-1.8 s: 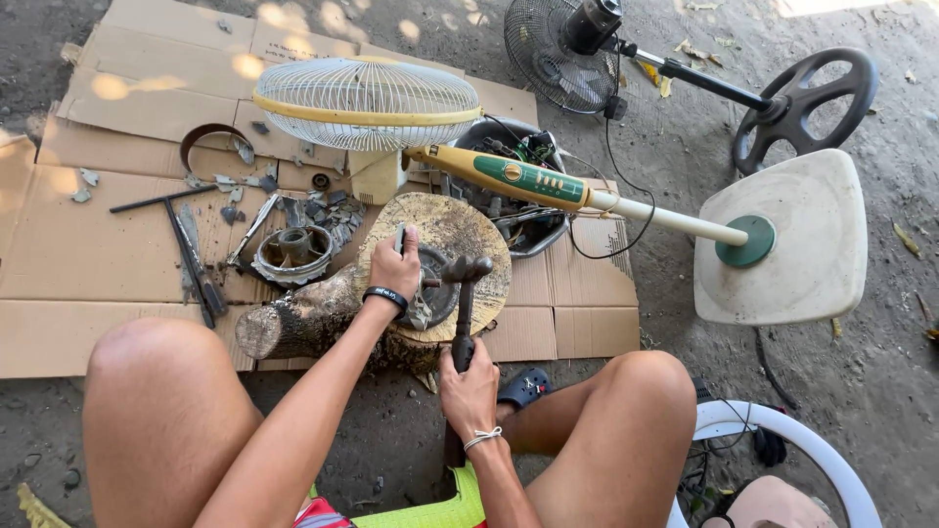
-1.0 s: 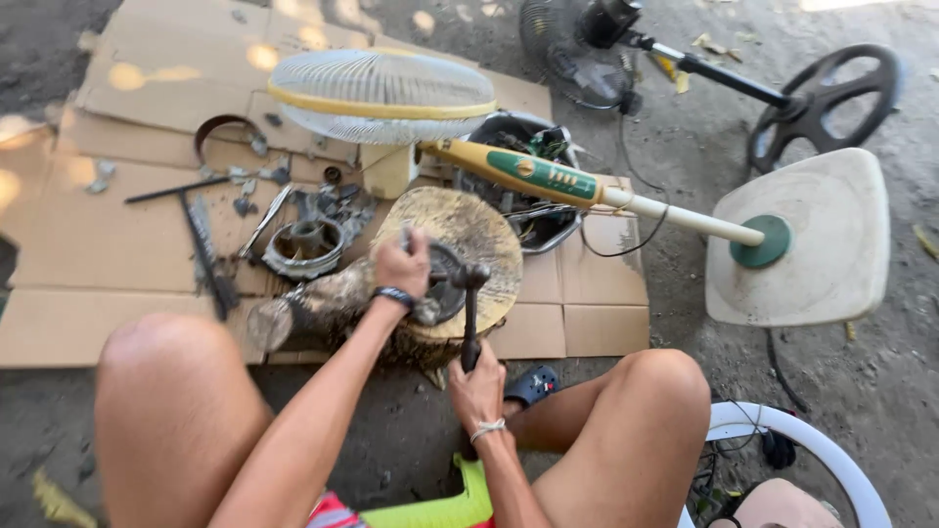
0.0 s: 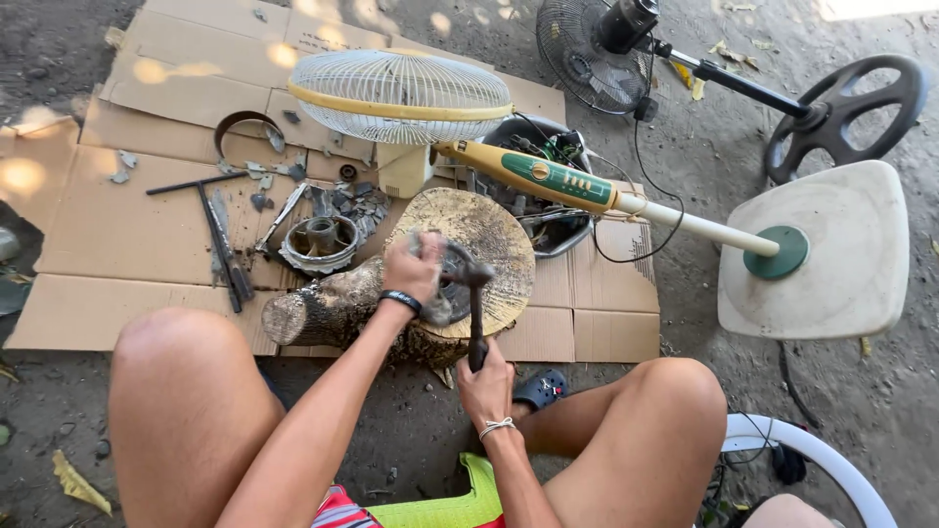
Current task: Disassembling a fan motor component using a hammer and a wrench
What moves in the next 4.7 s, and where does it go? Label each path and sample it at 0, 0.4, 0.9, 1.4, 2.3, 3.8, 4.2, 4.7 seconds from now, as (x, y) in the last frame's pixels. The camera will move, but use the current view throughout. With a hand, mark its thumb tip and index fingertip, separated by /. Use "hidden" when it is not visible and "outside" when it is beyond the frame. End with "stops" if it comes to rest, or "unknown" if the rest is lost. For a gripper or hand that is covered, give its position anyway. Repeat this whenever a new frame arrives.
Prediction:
ball-peen hammer: (477, 331) (485, 343) (553, 296) (485, 341) (476, 346) (505, 320) (497, 336) (493, 330)
silver cast metal bracket: (430, 286) (432, 287) (439, 282) (437, 282) (440, 266) (414, 286) (413, 290) (420, 285)
left hand: (437, 239)/(444, 250) (441, 246)/(427, 261) (446, 237)/(431, 252) (436, 246)/(431, 257) (422, 289)/(438, 278) (408, 320)/(401, 321) (409, 327)/(410, 319) (410, 321)/(391, 318)
right hand: (469, 362)/(472, 361) (474, 371)/(479, 375) (511, 317)/(516, 317) (471, 369)/(476, 368) (466, 369)/(467, 367) (496, 323)/(490, 337) (484, 342)/(479, 354) (482, 328)/(484, 328)

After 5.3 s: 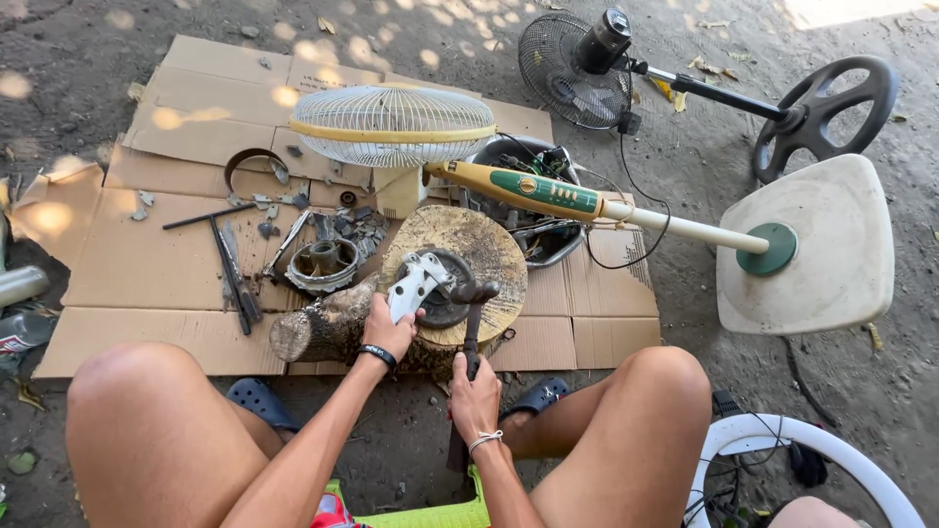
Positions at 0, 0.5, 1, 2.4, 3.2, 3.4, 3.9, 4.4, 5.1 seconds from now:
ball-peen hammer: (471, 352) (471, 347) (470, 346) (474, 352) (461, 340) (476, 346) (456, 329) (487, 312) (466, 344)
left hand: (407, 319)/(395, 305) (421, 305)/(410, 293) (425, 302)/(427, 323) (421, 317)/(414, 332) (415, 328)/(408, 339) (411, 325)/(402, 338) (407, 327)/(399, 342) (408, 324)/(405, 342) (401, 323)/(395, 338)
right hand: (462, 357)/(457, 374) (459, 355)/(458, 368) (460, 352)/(458, 364) (465, 352)/(465, 373) (450, 346)/(451, 362) (462, 350)/(464, 371) (445, 334)/(445, 350) (472, 321)/(462, 339) (454, 350)/(452, 370)

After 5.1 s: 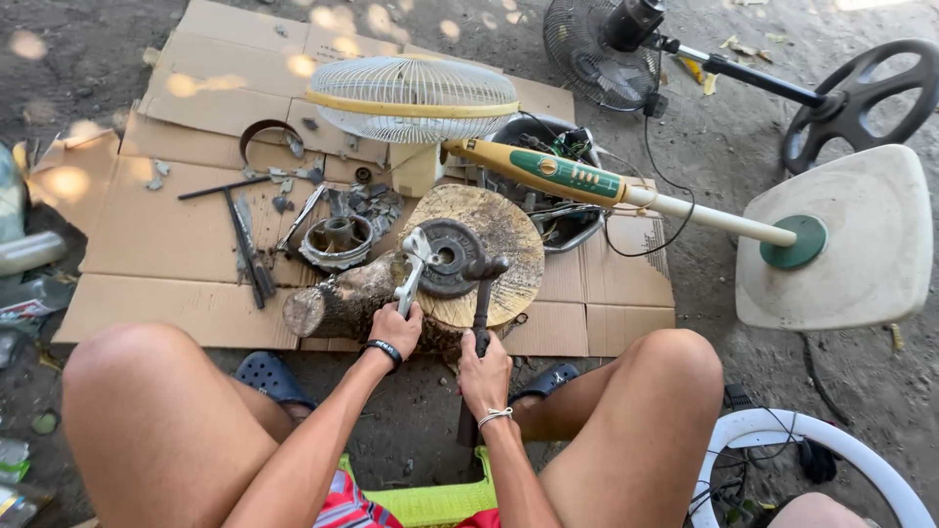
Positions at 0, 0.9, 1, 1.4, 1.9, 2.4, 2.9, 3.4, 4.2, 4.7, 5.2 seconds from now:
ball-peen hammer: (480, 330) (475, 332) (475, 332) (474, 339) (477, 320) (499, 290) (481, 337) (523, 277) (485, 342) (481, 298) (473, 288)
silver cast metal bracket: (414, 268) (414, 263) (417, 265) (415, 272) (430, 265) (427, 265) (434, 267) (422, 262) (410, 256) (424, 260) (413, 258)
left hand: (415, 306)/(408, 322) (411, 280)/(399, 262) (414, 288)/(402, 269) (410, 301)/(401, 291) (425, 288)/(416, 284) (425, 290)/(414, 285) (423, 299)/(412, 289) (420, 289)/(413, 284) (411, 285)/(396, 277) (426, 287)/(411, 284) (416, 284)/(402, 281)
right hand: (468, 335)/(465, 355) (464, 337)/(463, 355) (464, 336)/(462, 354) (464, 343)/(464, 360) (462, 327)/(471, 341) (480, 301)/(477, 310) (471, 343)/(471, 353) (504, 285)/(492, 306) (473, 345)/(476, 366) (469, 294)/(466, 310) (462, 286)/(469, 306)

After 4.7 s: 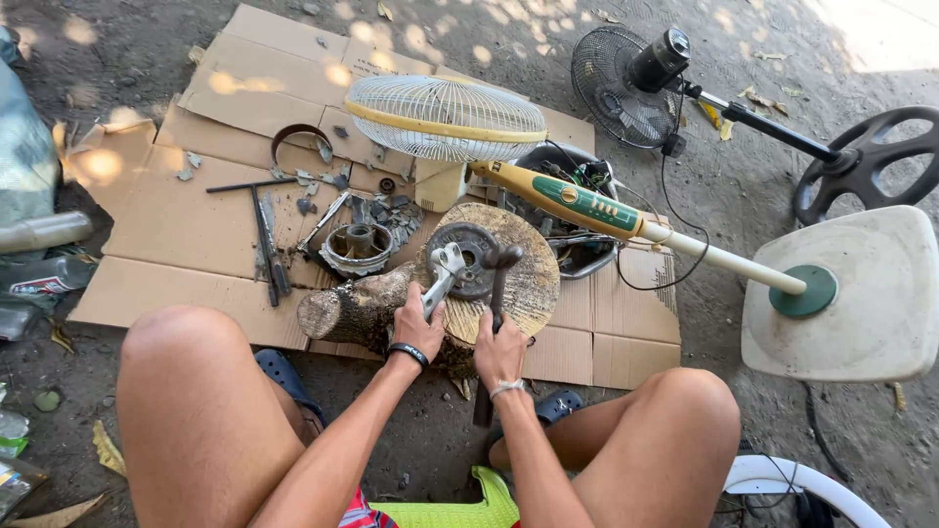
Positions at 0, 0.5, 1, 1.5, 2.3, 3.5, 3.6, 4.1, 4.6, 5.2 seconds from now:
ball-peen hammer: (496, 318) (488, 308) (487, 358) (508, 348) (527, 330) (567, 320) (555, 320) (518, 362) (561, 327) (503, 363)
silver cast metal bracket: (443, 276) (432, 273) (445, 291) (445, 292) (446, 294) (447, 297) (447, 294) (449, 299) (441, 294) (445, 291)
dark round metal plate: (464, 261) (471, 264) (481, 306) (470, 296) stops
left hand: (443, 302)/(429, 298) (433, 298)/(419, 294) (443, 313)/(428, 309) (443, 318)/(429, 312) (439, 323)/(428, 312) (439, 326)/(428, 319) (447, 322)/(432, 317) (439, 329)/(429, 321) (433, 325)/(420, 313) (444, 317)/(428, 309)
right hand: (485, 313)/(479, 329) (477, 305)/(481, 324) (479, 354)/(472, 379) (501, 346)/(486, 356) (510, 333)/(504, 344) (545, 320)/(534, 331) (536, 316)/(520, 331) (506, 359)/(499, 381) (531, 328)/(521, 335) (490, 362)/(486, 373)

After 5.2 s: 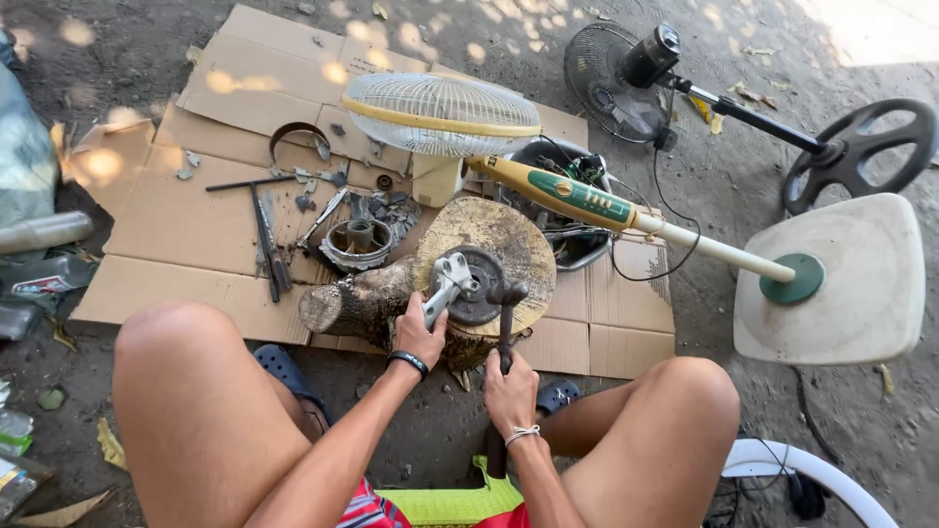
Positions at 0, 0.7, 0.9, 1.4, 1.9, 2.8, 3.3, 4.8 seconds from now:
ball-peen hammer: (505, 355) (489, 355) (485, 360) (486, 364) (486, 368) (492, 370) (510, 384) (514, 370)
silver cast metal bracket: (446, 286) (455, 286) (446, 283) (462, 284) (467, 282) (466, 291) stops
left hand: (445, 312)/(429, 304) (443, 316)/(436, 307) (437, 311)/(424, 303) (457, 305)/(440, 300) (458, 316)/(447, 286) (428, 328)/(424, 298) (433, 314)/(436, 281) (391, 254)/(392, 271)
right hand: (492, 355)/(487, 365) (476, 355)/(473, 368) (476, 359)/(478, 370) (477, 355)/(472, 375) (478, 356)/(473, 379) (490, 353)/(485, 369) (509, 367)/(500, 375) (503, 365)/(497, 376)

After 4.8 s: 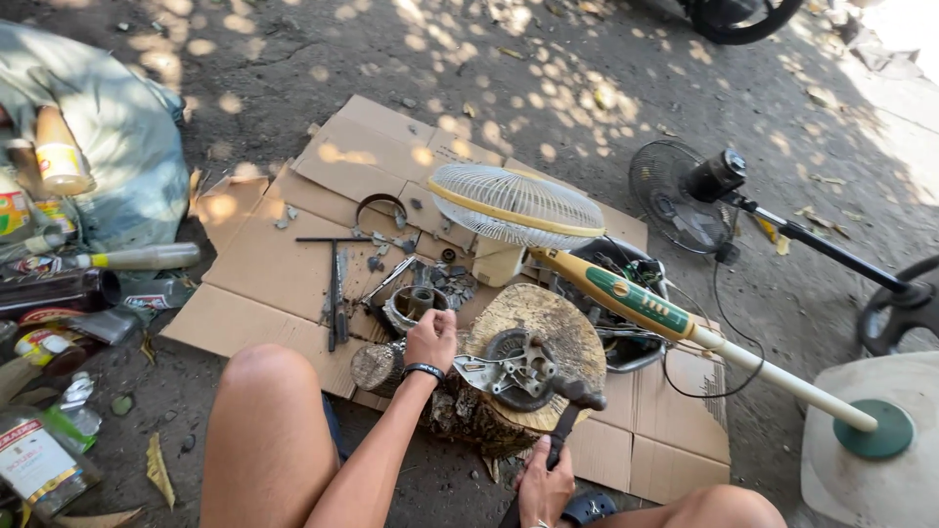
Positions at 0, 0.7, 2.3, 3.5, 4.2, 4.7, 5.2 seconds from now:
ball-peen hammer: (555, 447) (566, 422) (575, 425) (550, 428) (535, 417) stops
silver locking pliers: (389, 280) (389, 280) (380, 239) (521, 370) (507, 358) (515, 354) (524, 354)
left hand: (451, 311)/(447, 326) (373, 306)/(372, 305) (377, 253)/(377, 241) (507, 387)/(500, 336) (485, 384)/(473, 383) (495, 374)/(482, 378) (509, 373)/(492, 378)
right hand: (544, 440)/(536, 450) (556, 418)/(548, 423) (560, 424)/(557, 428) (556, 414)/(544, 415) (541, 402)/(530, 408) (534, 398)/(523, 403) (533, 398)/(522, 401)

